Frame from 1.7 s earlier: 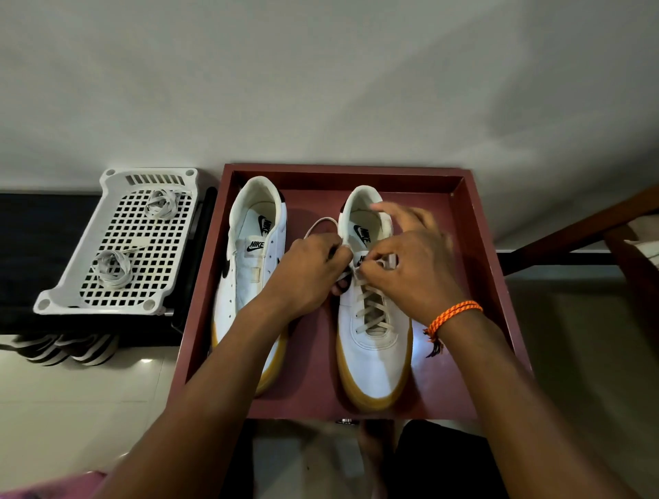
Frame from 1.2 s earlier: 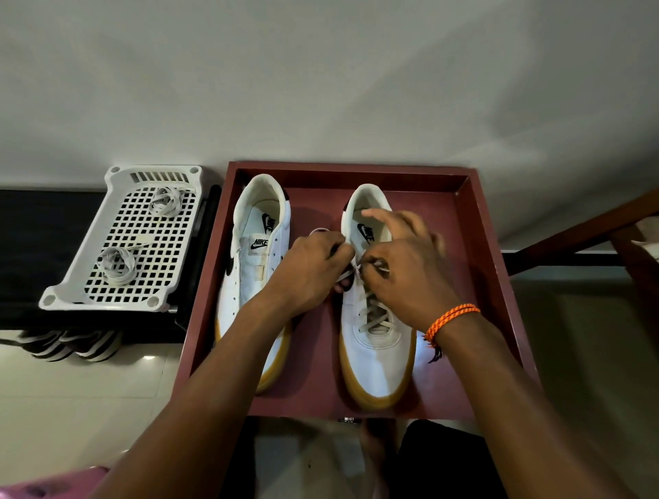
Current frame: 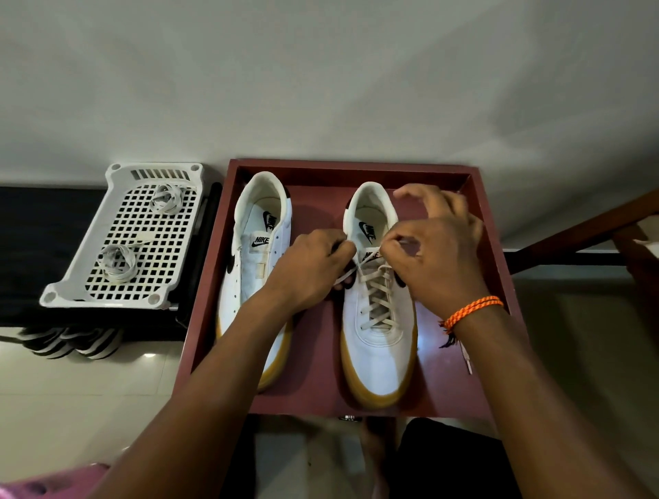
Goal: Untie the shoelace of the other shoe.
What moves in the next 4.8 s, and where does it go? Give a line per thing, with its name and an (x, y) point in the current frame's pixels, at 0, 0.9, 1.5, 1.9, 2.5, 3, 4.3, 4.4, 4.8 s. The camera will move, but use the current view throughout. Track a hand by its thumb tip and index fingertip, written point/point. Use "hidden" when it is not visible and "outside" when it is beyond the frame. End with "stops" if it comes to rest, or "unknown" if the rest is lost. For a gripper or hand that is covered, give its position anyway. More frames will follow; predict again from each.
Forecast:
white shoelace: (375, 273) (375, 272) (374, 274) (370, 273) (399, 279) (413, 295) (388, 253) (385, 253) (378, 275)
left hand: (349, 243)/(346, 267) (346, 243)/(343, 268) (348, 241)/(338, 266) (341, 242)/(341, 266) (389, 278)/(380, 266) (377, 296)/(373, 298) (352, 237)/(353, 240) (342, 230)/(339, 232) (374, 222)/(389, 228)
right hand: (388, 241)/(382, 251) (385, 248)/(386, 257) (387, 245)/(384, 252) (374, 253)/(375, 265) (431, 251)/(422, 232) (404, 318)/(397, 333) (467, 233)/(454, 241) (459, 228)/(441, 241) (387, 239)/(373, 229)

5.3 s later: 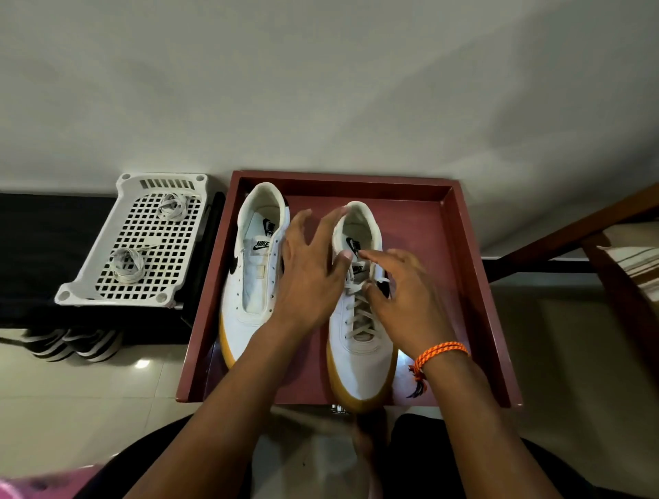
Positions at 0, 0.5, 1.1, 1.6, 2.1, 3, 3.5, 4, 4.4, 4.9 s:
white shoelace: (359, 291) (373, 285) (360, 288) (366, 302) (363, 287) (361, 287) (367, 293) (360, 283) stops
left hand: (347, 252)/(348, 212) (371, 278)/(371, 275) (343, 257)/(355, 271) (375, 258)/(366, 264) (344, 246)/(350, 253) (335, 236)/(346, 243) (363, 268)/(360, 268) (341, 248)/(349, 247) (326, 231)/(330, 238) (325, 227)/(335, 237)
right hand: (368, 283)/(362, 248) (369, 287)/(368, 258) (373, 294)/(370, 263) (368, 280)/(369, 258) (373, 287)/(375, 267) stops

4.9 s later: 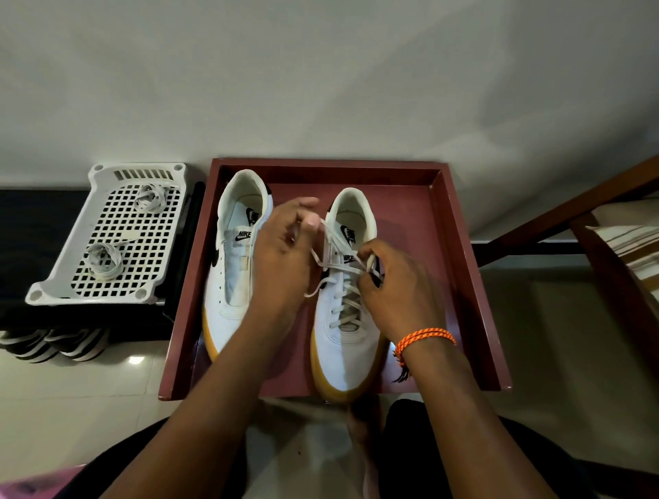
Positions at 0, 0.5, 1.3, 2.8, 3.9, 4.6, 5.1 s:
white shoelace: (345, 271) (355, 286) (339, 273) (343, 283) (338, 281) stops
left hand: (309, 214)/(319, 225) (355, 265)/(355, 258) (301, 212)/(312, 226) (340, 254)/(326, 269) (327, 255)/(320, 269) stops
right hand: (365, 272)/(361, 254) (361, 267)/(360, 253) (366, 274)/(361, 257) (353, 277)/(346, 280) (348, 275)/(354, 296) (350, 267)/(360, 288) (347, 277)/(349, 293)

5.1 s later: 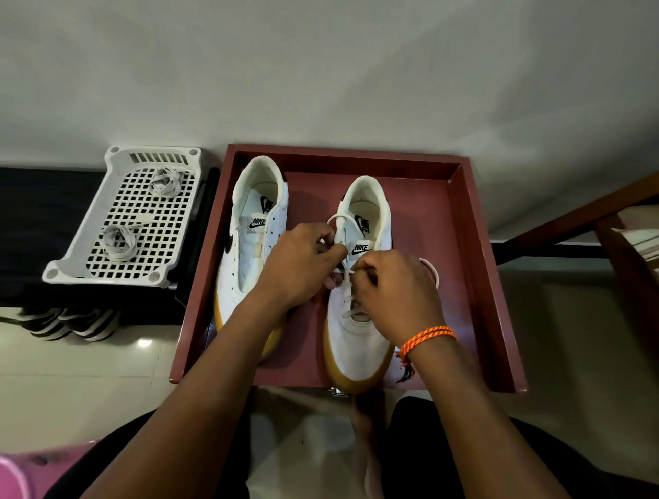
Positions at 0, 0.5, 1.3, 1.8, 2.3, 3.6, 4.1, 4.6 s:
white shoelace: (350, 276) (347, 276) (357, 279) (348, 278) (370, 276) (360, 275) (368, 283) (370, 285)
left hand: (340, 247)/(333, 258) (340, 244)/(329, 259) (341, 246)/(326, 261) (340, 245)/(328, 260) (341, 248)/(337, 260) (334, 222)/(336, 247) (364, 268)/(372, 262) (366, 271)/(378, 262)
right hand: (361, 268)/(362, 285) (360, 268)/(359, 285) (371, 253)/(377, 276) (357, 270)/(360, 289) (420, 230)/(418, 257) (371, 284)/(376, 249) (366, 275)/(373, 242) (370, 277)/(371, 244)

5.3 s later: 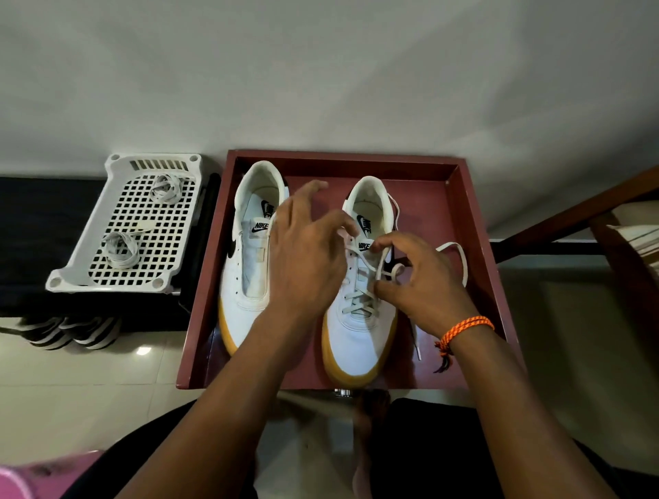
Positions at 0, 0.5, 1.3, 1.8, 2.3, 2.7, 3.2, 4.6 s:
white shoelace: (364, 273) (365, 273) (370, 273) (369, 273) (364, 269) (367, 284) (351, 294) (342, 283)
left hand: (338, 233)/(353, 227) (347, 223)/(351, 231) (365, 257)/(369, 260) (360, 252)/(366, 248) (338, 243)/(349, 233) (370, 243)/(374, 259) (308, 215)/(311, 223) (338, 244)/(331, 264)
right hand: (371, 284)/(374, 249) (371, 284)/(376, 250) (372, 282)/(373, 249) (370, 282)/(376, 250) (370, 284)/(377, 253) (370, 282)/(375, 251) (372, 284)/(376, 257) (348, 281)/(344, 286)

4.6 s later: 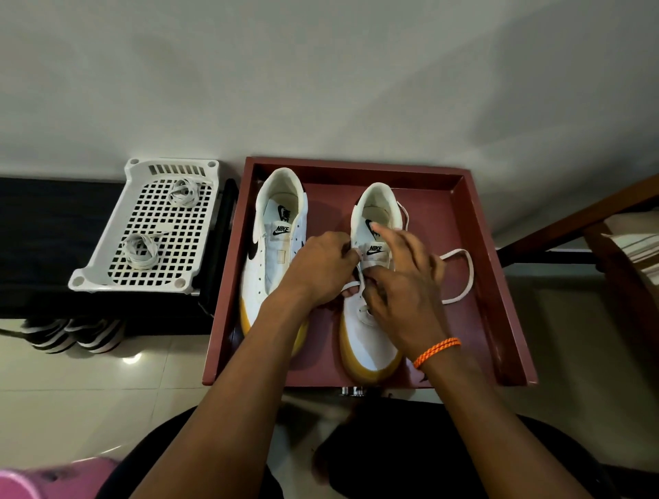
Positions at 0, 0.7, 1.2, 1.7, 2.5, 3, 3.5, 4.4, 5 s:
white shoelace: (361, 284) (374, 288) (373, 291) (375, 290) (373, 289) (375, 287) (378, 288) (373, 290) (391, 287)
right hand: (368, 282)/(363, 288) (388, 276)/(388, 278) (382, 287)/(382, 292) (388, 283)/(388, 286) (386, 281)/(387, 282) (394, 270)/(395, 277) (390, 271)/(392, 281) (374, 286)/(369, 289) (423, 248)/(426, 262)

